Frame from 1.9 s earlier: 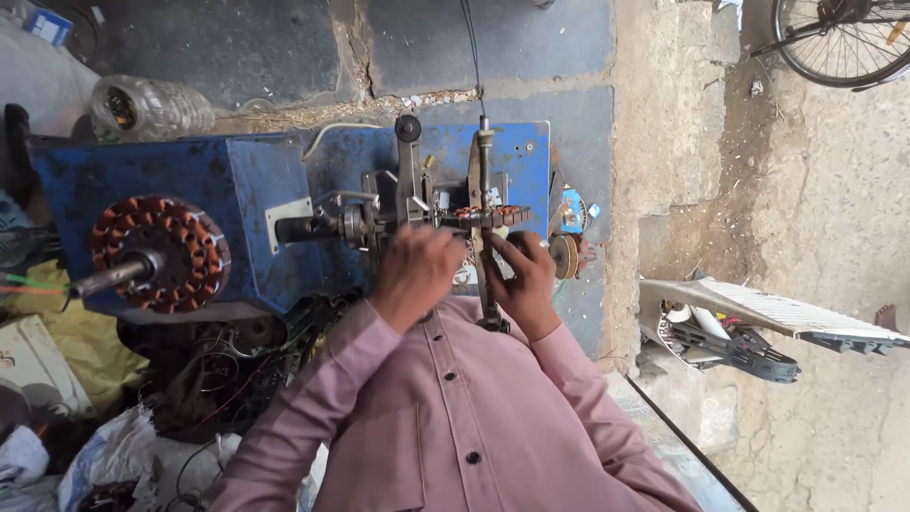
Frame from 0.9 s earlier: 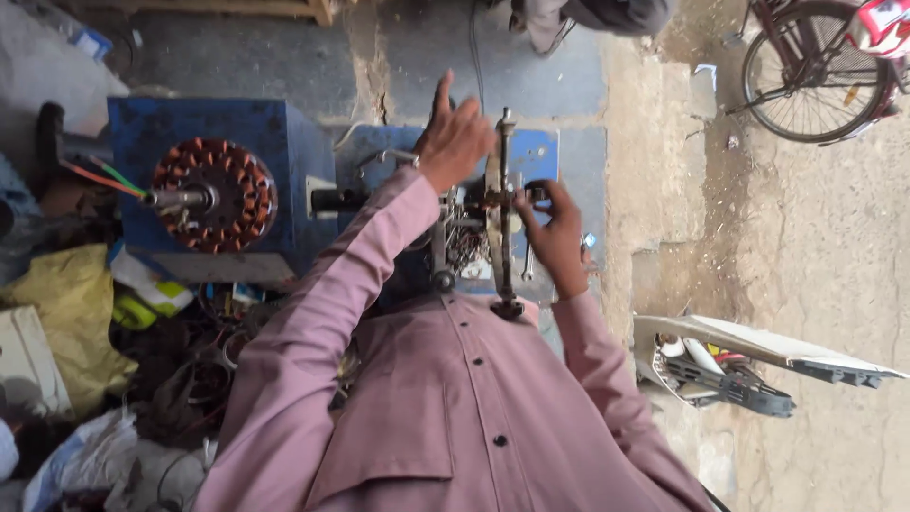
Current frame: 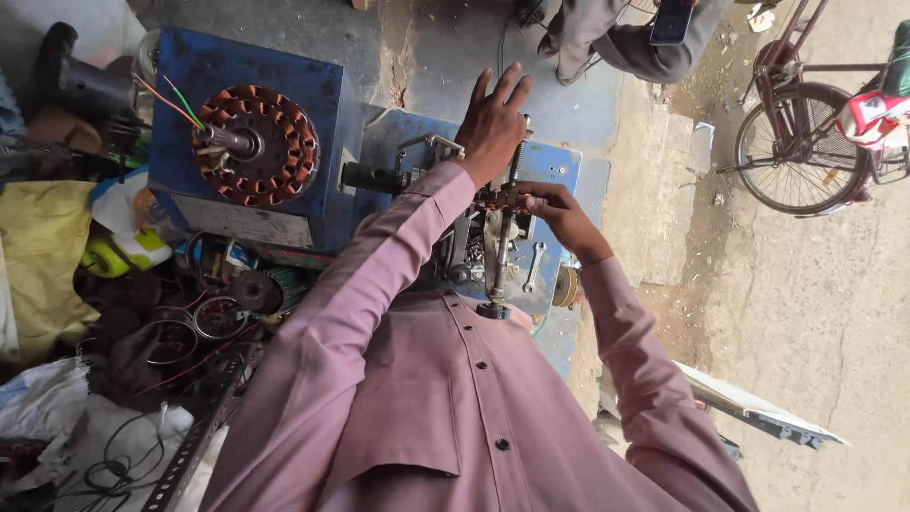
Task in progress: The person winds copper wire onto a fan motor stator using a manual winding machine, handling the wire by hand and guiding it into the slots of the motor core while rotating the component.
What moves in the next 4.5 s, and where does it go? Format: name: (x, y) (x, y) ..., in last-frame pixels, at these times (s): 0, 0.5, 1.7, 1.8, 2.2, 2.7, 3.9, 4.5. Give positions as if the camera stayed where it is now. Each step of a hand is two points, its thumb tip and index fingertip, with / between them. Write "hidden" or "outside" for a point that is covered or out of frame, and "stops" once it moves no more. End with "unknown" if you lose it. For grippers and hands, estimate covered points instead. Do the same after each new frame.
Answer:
left hand: (518, 127)/(511, 131) (521, 121)/(514, 121) (77, 174)/(85, 157) (78, 183)/(76, 170) (341, 262)/(344, 260) (362, 263)/(368, 264) (136, 163)/(158, 147) (130, 162)/(143, 149)
right hand: (526, 199)/(515, 186) (514, 197)/(497, 189) (512, 161)/(506, 164) (514, 152)/(503, 169) (497, 163)/(499, 160) (493, 164)/(495, 161) (498, 167)/(498, 158) (497, 168)/(504, 157)

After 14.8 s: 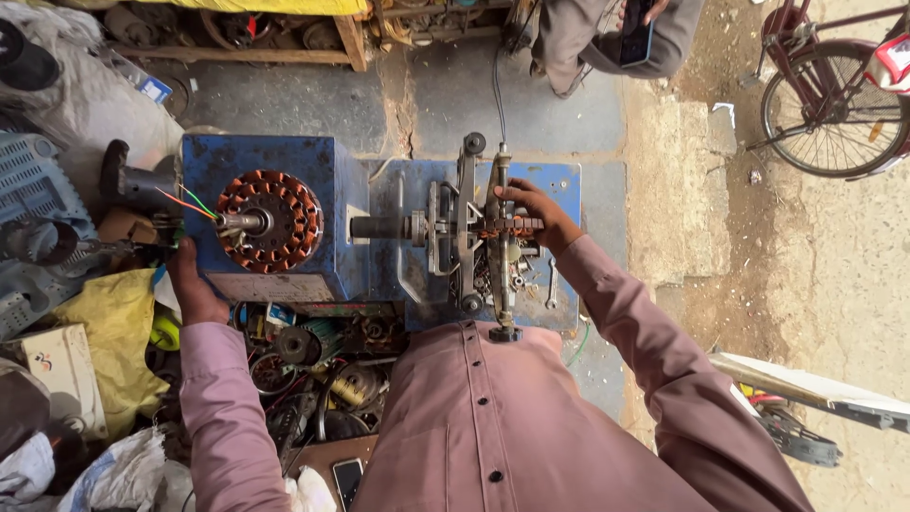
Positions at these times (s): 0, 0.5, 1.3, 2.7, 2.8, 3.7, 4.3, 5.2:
partly wound fan stator core: (509, 225) (508, 227) (509, 227) (510, 227) (509, 227) (509, 224) (516, 232) (533, 228)
left hand: (183, 246)/(189, 233) (180, 247)/(191, 233) (182, 246)/(191, 232) (182, 245)/(194, 229) (182, 245)/(194, 229) (183, 246)/(193, 232) (193, 251)/(200, 240) (519, 194)/(520, 188)
right hand: (499, 190)/(498, 183) (500, 191)/(500, 183) (501, 192)/(504, 184) (501, 191)/(503, 184) (501, 191)/(503, 183) (500, 190)/(501, 183) (509, 243)/(537, 211) (555, 224)/(557, 213)

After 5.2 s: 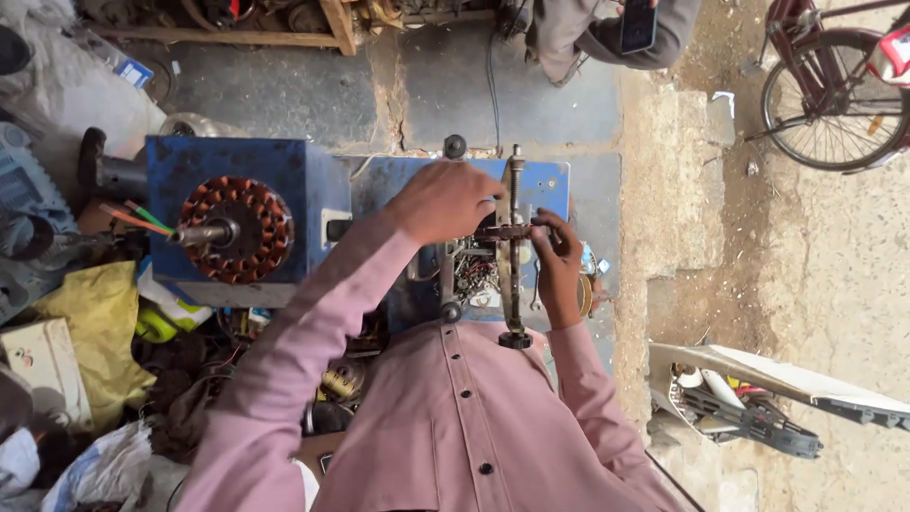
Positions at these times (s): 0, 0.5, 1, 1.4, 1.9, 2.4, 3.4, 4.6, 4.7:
left hand: (493, 201)/(495, 195) (490, 234)/(495, 212) (495, 244)/(495, 245) (507, 198)/(499, 198) (494, 179)/(491, 184) (490, 180)/(492, 179) (179, 299)/(159, 271) (199, 315)/(194, 320) (307, 318)/(305, 316)
right hand: (533, 229)/(536, 216) (521, 237)/(536, 212) (524, 249)/(526, 229) (511, 266)/(520, 232) (543, 231)/(541, 225) (525, 233)/(532, 228) (521, 166)/(501, 177) (513, 165)/(493, 181) (512, 163)/(491, 181)

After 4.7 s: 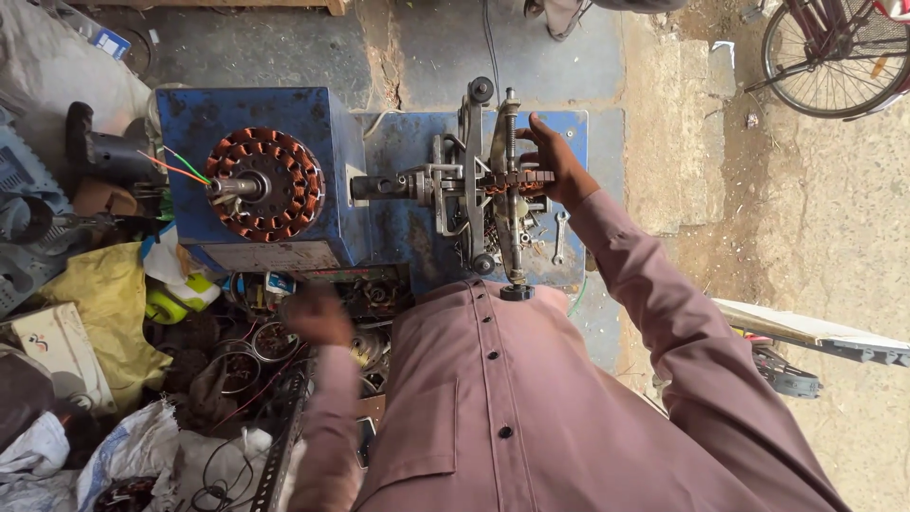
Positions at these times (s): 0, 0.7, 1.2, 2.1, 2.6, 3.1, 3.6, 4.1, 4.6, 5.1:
left hand: (326, 283)/(323, 283) (375, 290)/(380, 281) (388, 284)/(393, 281) (161, 288)/(164, 267) (252, 294)/(267, 285) (372, 270)/(383, 265) (145, 236)/(158, 220) (156, 212)/(167, 194) stops
right hand: (534, 112)/(510, 135) (529, 116)/(509, 133) (498, 152)/(497, 138) stops

